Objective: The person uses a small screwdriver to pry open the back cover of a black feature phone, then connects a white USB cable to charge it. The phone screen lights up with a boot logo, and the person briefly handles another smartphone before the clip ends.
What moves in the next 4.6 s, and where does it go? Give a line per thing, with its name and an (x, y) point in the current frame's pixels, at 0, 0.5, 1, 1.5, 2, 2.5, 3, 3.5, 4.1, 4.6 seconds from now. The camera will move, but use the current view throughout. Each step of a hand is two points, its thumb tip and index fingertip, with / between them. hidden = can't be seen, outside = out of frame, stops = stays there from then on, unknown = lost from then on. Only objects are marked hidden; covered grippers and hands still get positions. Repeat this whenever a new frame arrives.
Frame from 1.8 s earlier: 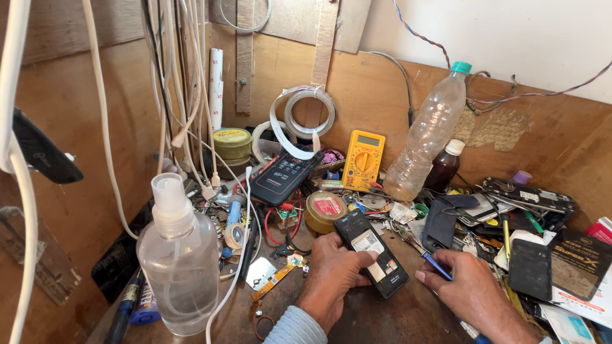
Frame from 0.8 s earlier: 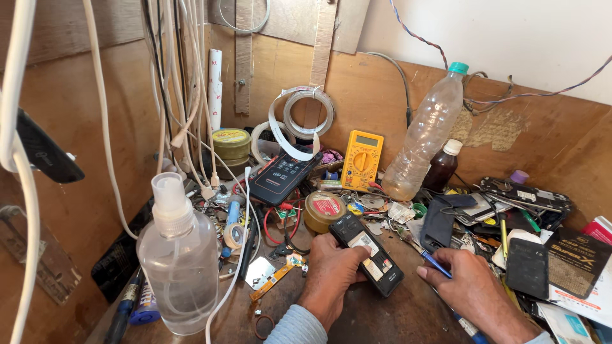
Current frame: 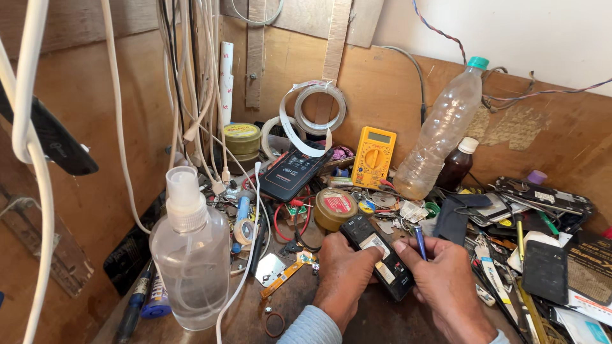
small blue screwdriver: (422, 247) (421, 248) (423, 248) (423, 248) (459, 247) (440, 235) (462, 240) (421, 252) (420, 254) (436, 272)
left hand: (381, 250)/(374, 245) (380, 250)/(374, 246) (381, 250)/(376, 246) (380, 251)/(375, 245) (385, 252)/(367, 241) (385, 257)/(365, 240) (382, 256)/(369, 237) (381, 251)/(375, 231) (382, 253)/(379, 240) (380, 240)/(379, 235)
right hand: (397, 243)/(396, 250) (395, 245)/(395, 250) (400, 247)/(400, 254) (395, 244)/(398, 257) (453, 221)/(436, 220) (448, 230)/(455, 221) (469, 231)/(480, 214) (391, 253)/(391, 255) (388, 254)/(395, 256) (414, 263)/(411, 274)

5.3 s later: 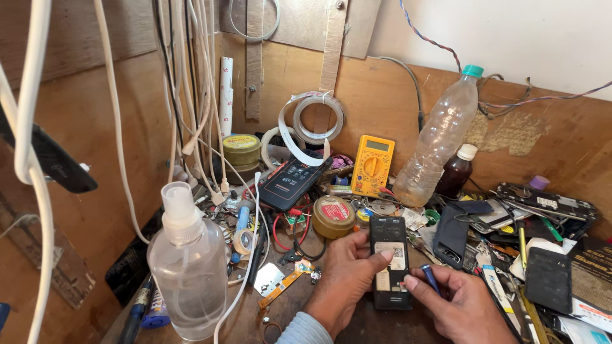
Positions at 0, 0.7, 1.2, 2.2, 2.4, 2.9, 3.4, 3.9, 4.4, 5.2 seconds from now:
black feature phone: (390, 262) (394, 253) (396, 253) (388, 264) (390, 262) (388, 262) (389, 264) (384, 250) (367, 253) (378, 266)
small blue screwdriver: (432, 281) (463, 266) (472, 258) (418, 291) (417, 290) (414, 291) (426, 288) (452, 288) (447, 294) (444, 250)
left hand: (391, 250)/(395, 239) (383, 247)/(368, 230) (381, 245)/(389, 237) (379, 253)/(387, 245) (378, 254)/(387, 245) (377, 254)/(384, 244) (376, 253)/(384, 247) (381, 243)/(372, 234) (374, 250)/(358, 246) (388, 268)/(369, 246)
right hand: (411, 284)/(411, 279) (433, 252)/(430, 258) (436, 246)/(438, 230) (430, 290)/(394, 247) (427, 292)/(397, 248) (427, 293)/(390, 246) (429, 291)/(394, 247) (416, 254)/(420, 275) (419, 266)/(417, 265) (439, 251)/(461, 229)

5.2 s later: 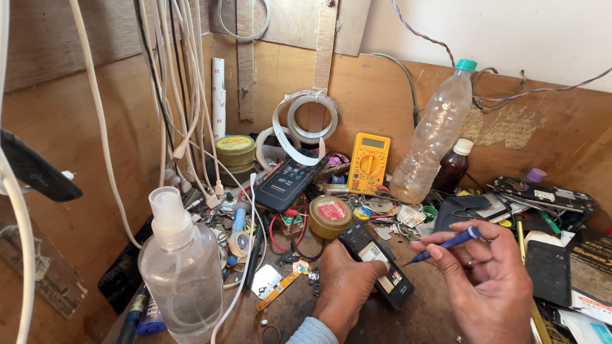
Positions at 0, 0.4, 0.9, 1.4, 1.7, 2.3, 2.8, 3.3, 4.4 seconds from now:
small blue screwdriver: (442, 247) (435, 250) (427, 253) (425, 254) (425, 254) (429, 252) (425, 248) (424, 241) (423, 242)
right hand: (437, 249)/(458, 226) (432, 251)/(454, 230) (424, 255)/(442, 234) (422, 257)/(441, 234) (422, 256)/(441, 234) (424, 254)/(443, 232) (421, 249)/(436, 231) (414, 241)/(419, 224) (414, 248)/(420, 229)

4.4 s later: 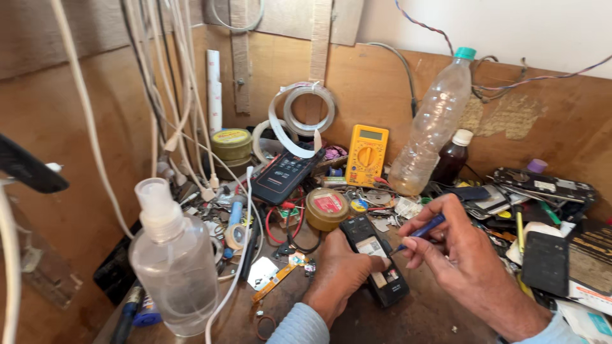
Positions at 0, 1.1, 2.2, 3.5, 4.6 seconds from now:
black feature phone: (375, 260) (374, 259) (374, 259) (381, 252) (383, 250)
small blue screwdriver: (420, 233) (419, 236) (418, 234) (418, 251) (412, 253)
left hand: (387, 265)/(369, 239) (387, 266)/(372, 238) (387, 266)/(371, 239) (377, 246)/(371, 226) (386, 252)/(380, 228)
right hand: (411, 239)/(417, 220) (410, 242)/(422, 225) (405, 241)/(415, 223) (405, 252)/(404, 260) (397, 256)/(396, 262)

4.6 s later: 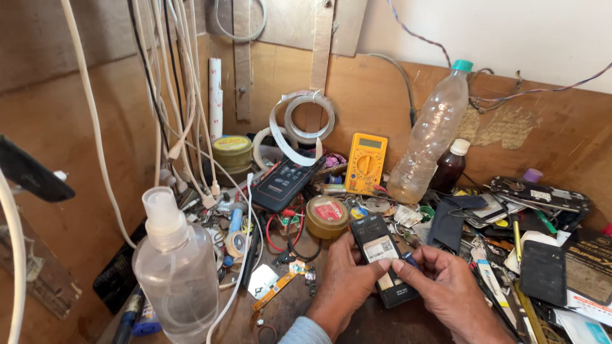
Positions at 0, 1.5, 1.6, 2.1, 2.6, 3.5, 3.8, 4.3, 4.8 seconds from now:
black feature phone: (384, 259) (388, 244) (390, 246) (403, 240) (402, 242) (400, 247) (398, 242) (364, 234) (388, 254)
small blue screwdriver: (413, 262) (440, 250) (443, 249) (461, 255) (460, 253) (461, 254) (465, 256) (475, 253) (426, 250)
left hand: (388, 261)/(381, 237) (380, 232)/(374, 224) (374, 230)/(366, 213) (371, 229)/(359, 211) (379, 252)/(373, 228) (382, 249)/(385, 237) (374, 235)/(370, 227) (335, 215)/(352, 222) (374, 233)/(362, 217)
right hand: (398, 264)/(397, 271) (422, 243)/(419, 257) (426, 241)/(421, 252) (442, 228)/(424, 228) (446, 229)/(436, 227) (435, 222)/(426, 226) (434, 227)/(424, 228) (459, 234)/(451, 218) (428, 262)/(425, 231)

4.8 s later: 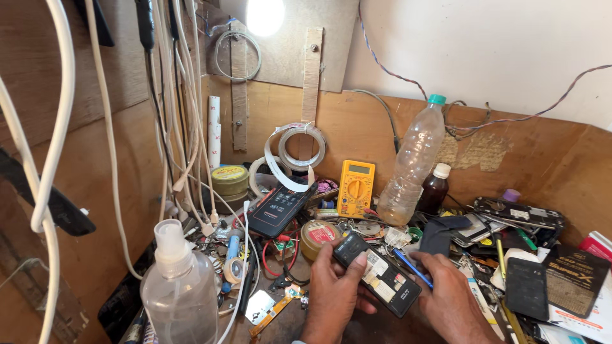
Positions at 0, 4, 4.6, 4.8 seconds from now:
black feature phone: (377, 274) (385, 286) stops
black phone battery with white label: hidden hidden outside (410, 298)
right hand: (416, 281)/(412, 252) (404, 300)/(433, 290) (448, 283)/(413, 287) (419, 277)/(409, 278)

